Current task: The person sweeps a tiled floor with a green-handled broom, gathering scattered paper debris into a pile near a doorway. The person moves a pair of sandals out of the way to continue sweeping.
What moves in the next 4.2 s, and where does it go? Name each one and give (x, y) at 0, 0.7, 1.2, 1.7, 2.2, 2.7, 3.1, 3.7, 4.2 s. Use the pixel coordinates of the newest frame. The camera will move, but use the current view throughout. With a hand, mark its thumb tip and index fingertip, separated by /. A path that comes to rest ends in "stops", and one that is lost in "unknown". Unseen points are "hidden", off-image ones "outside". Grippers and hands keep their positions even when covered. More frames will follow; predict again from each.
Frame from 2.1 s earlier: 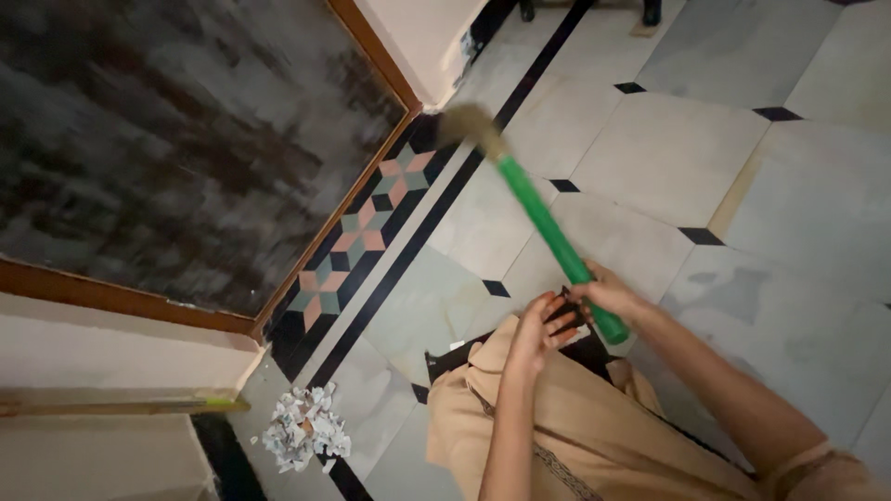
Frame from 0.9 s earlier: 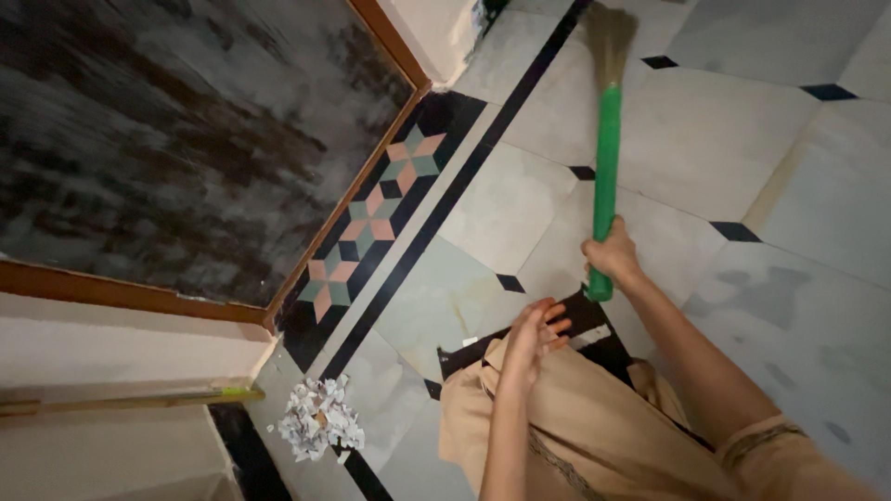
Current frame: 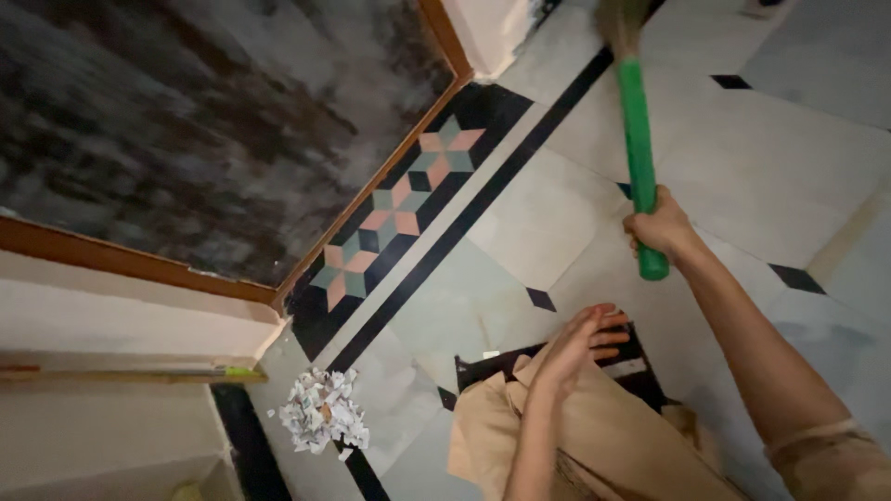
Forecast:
green-handled broom: (636, 125) (471, 280) (614, 166) (441, 280) (558, 197) (483, 265) (533, 254) (487, 218) (394, 156)
left hand: (598, 308)/(613, 308) (508, 319)/(531, 312) (536, 316)/(546, 308) (473, 327)/(483, 321) (508, 330)/(503, 313) (538, 325)/(521, 298) (536, 338)/(518, 298) (471, 292)/(449, 273) (377, 231)/(369, 241)
right hand: (627, 224)/(641, 201) (532, 347)/(509, 318) (621, 266)/(651, 215) (500, 357)/(492, 303) (582, 280)/(593, 237) (553, 325)/(543, 289) (530, 344)/(529, 321) (511, 259)/(512, 205) (418, 177)/(410, 162)

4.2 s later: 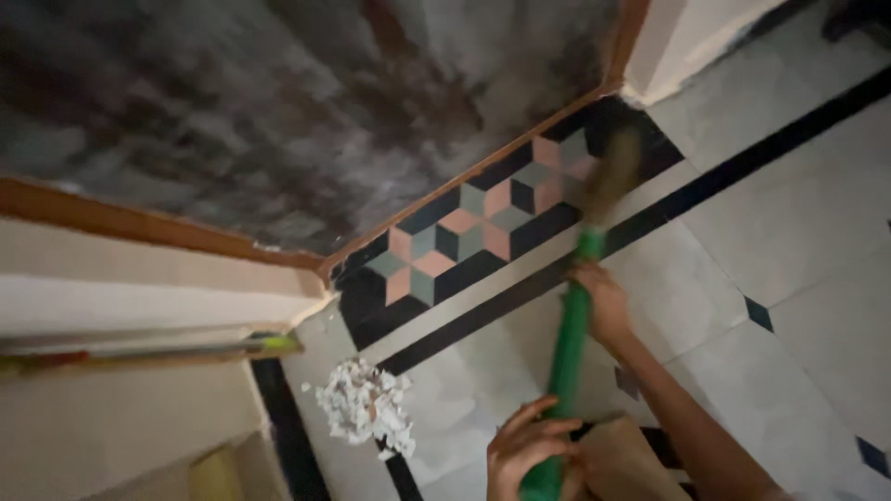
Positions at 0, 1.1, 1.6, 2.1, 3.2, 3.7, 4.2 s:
green-handled broom: (576, 299) (376, 458) outside outside (379, 447) outside outside
pile of white paper scraps: (365, 405) (365, 405) (365, 405) (365, 405) (365, 405) (328, 440) (330, 459)
left hand: (578, 438)/(569, 449) outside outside outside outside outside outside
right hand: (569, 293)/(568, 276) (405, 453)/(391, 446) outside outside (405, 419)/(391, 419) outside outside/(410, 496)

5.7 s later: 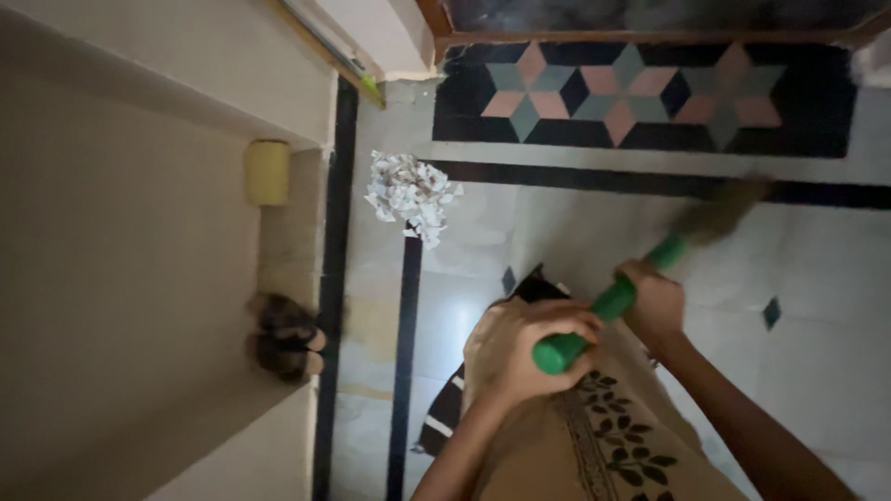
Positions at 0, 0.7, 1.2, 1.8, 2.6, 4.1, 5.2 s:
green-handled broom: (633, 283) (379, 299) (352, 334) (373, 328) (349, 367) (383, 366) (351, 374)
pile of white paper scraps: (411, 195) (411, 195) (367, 214) (370, 209) (343, 217) (319, 234) (319, 234)
left hand: (594, 352)/(596, 339) (338, 401)/(330, 401) (360, 489)/outside (378, 435)/(360, 445) outside outside outside
right hand: (620, 289)/(620, 270) (400, 304)/(390, 293) (379, 338)/(371, 333) (392, 321)/(378, 314) (379, 380)/(365, 365) (411, 390)/(390, 363) (381, 386)/(366, 365)

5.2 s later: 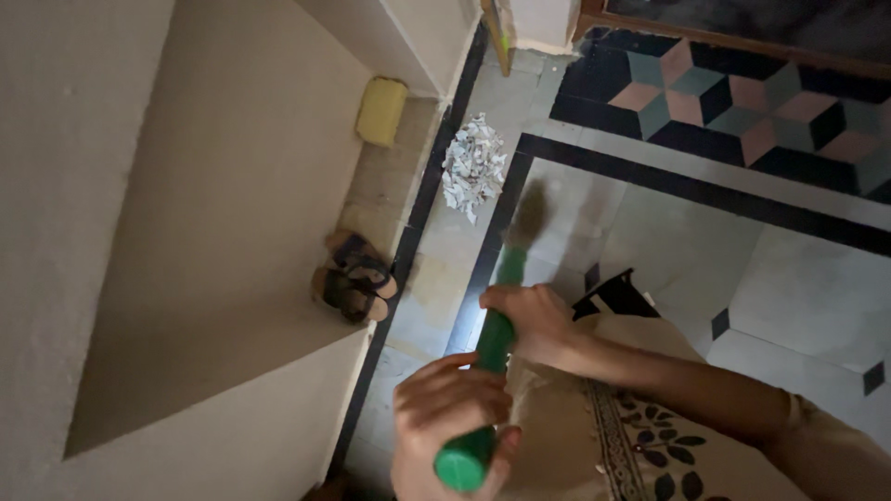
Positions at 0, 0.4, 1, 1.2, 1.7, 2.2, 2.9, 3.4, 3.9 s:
green-handled broom: (503, 306) (455, 341) (454, 313) (450, 303) (529, 337) (753, 328) (579, 296) (834, 386) (810, 318)
pile of white paper scraps: (473, 166) (466, 163) (460, 179) (471, 163) (490, 184) stops
left hand: (517, 436)/(502, 427) outside (497, 363)/(468, 357) (504, 443)/(473, 426) (561, 444)/(530, 436) (699, 473)/(688, 466) (630, 432)/(625, 442) (771, 421)/(781, 405) (741, 362)/(745, 359)
right hand: (498, 333)/(485, 308) (448, 416)/(440, 385) (456, 325)/(458, 318) (448, 321)/(453, 319) (525, 366)/(506, 344) (689, 344)/(703, 335) (530, 324)/(535, 310) (767, 378)/(789, 369) (749, 308)/(765, 309)

